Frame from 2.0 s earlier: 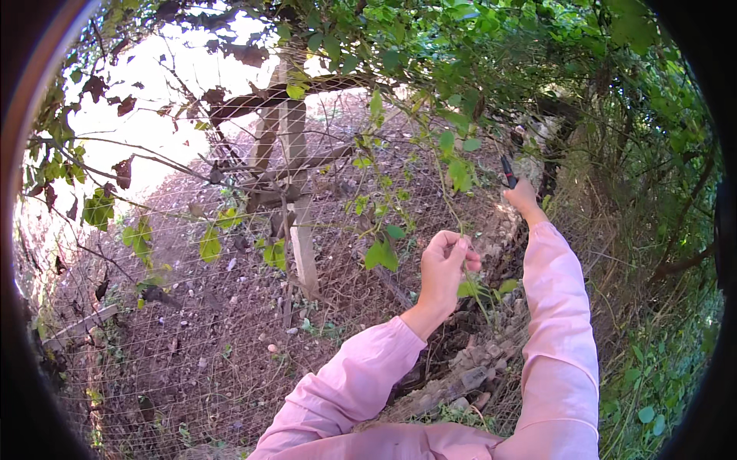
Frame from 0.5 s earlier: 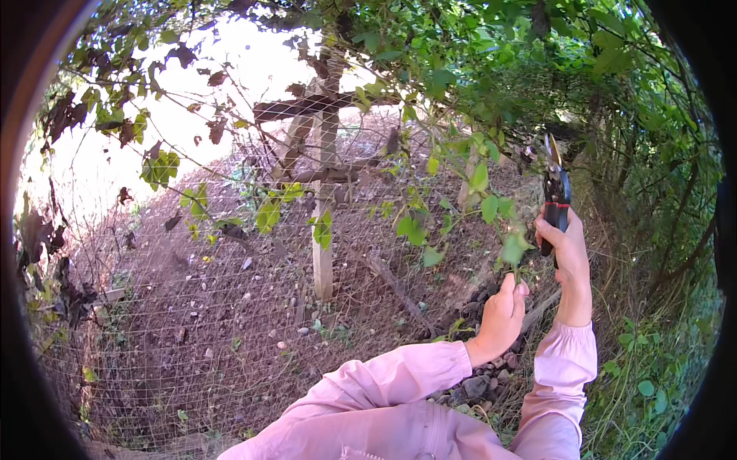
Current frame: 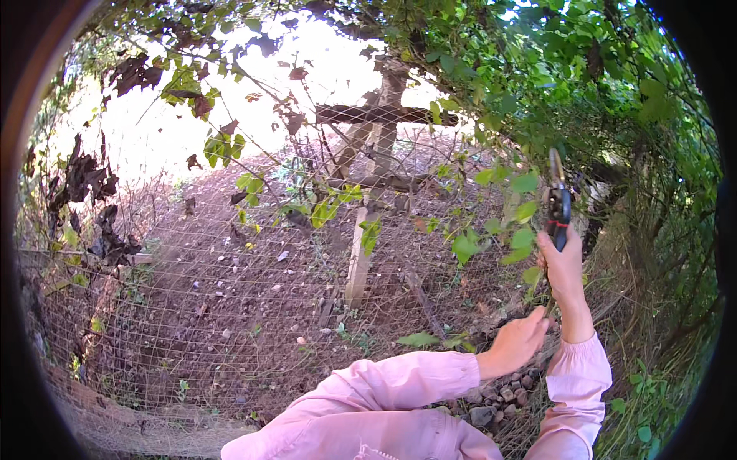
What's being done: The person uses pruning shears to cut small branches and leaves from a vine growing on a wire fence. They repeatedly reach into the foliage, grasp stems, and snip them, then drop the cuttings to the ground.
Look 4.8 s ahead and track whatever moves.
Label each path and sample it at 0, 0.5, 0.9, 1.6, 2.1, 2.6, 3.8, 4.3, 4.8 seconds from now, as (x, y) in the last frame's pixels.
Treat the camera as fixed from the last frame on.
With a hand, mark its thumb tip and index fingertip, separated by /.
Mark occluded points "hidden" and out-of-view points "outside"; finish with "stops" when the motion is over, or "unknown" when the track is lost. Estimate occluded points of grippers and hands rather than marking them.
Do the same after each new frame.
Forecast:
black and red pruning shears: (558, 207) (511, 208) (483, 105) (507, 147) (544, 210) (511, 123) (528, 166) (485, 202) (458, 354)
bunch of leafy green vine stems: (532, 255) (480, 235) (459, 218) (489, 203) (506, 222) (461, 229) (505, 247) (448, 212) (428, 291)
left hand: (542, 318)/(539, 308) (439, 168)/(465, 168) (440, 178)/(459, 182) (462, 158)/(470, 166) (480, 167)/(496, 178) (455, 260)/(465, 269) (499, 337)/(501, 324) (410, 124)/(441, 136) (421, 300)/(431, 324)
right hand: (537, 234)/(545, 229) (493, 245)/(500, 240) (477, 123)/(489, 112) (495, 177)/(504, 172) (530, 241)/(534, 222) (499, 138)/(506, 139) (505, 194)/(504, 189) (452, 227)/(449, 224) (439, 373)/(445, 363)

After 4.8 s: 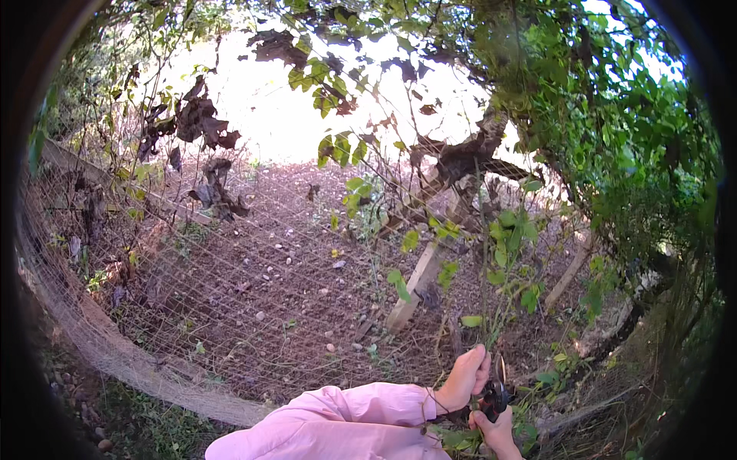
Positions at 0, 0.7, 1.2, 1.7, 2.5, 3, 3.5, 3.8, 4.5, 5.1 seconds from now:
black and red pruning shears: (496, 397) (608, 450) (556, 448) outside hidden outside hidden hidden hidden hidden
bunch of leafy green vine stems: (492, 333) (547, 432) (569, 418) (552, 418) outside outside outside hidden hidden hidden
left hand: (485, 339)/(487, 363) (555, 459)/outside (590, 437)/outside (550, 432)/(539, 444) outside outside outside unknown
right hand: (475, 410)/(482, 403) (582, 459)/(590, 454) outside outside outside outside unknown

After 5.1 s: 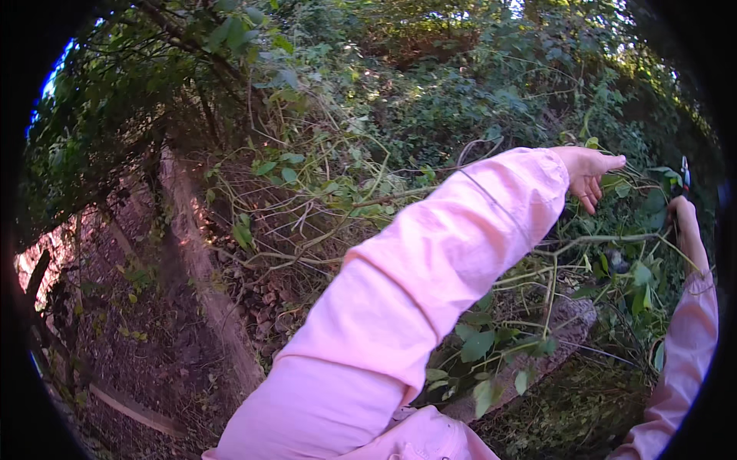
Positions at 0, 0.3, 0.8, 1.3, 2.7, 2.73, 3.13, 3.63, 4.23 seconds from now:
black and red pruning shears: (684, 184) (692, 116) (686, 105) hidden (573, 111) (549, 116) (385, 206) (411, 146) (302, 119)
bunch of leafy green vine stems: (576, 242) (586, 223) (582, 219) (587, 199) (428, 251) (428, 251) (371, 262) (316, 255) (256, 256)
left hand: (621, 160)/(593, 181) (572, 209)/(550, 120) (566, 208)/(510, 174) (571, 187)/(555, 178) (440, 174)/(413, 157) (419, 183)/(392, 167) (324, 277)/(306, 258) (312, 213)/(305, 191) (281, 266)/(290, 249)
right hand: (670, 205)/(671, 209) (675, 129)/(676, 135) (666, 102)/(667, 103) unknown

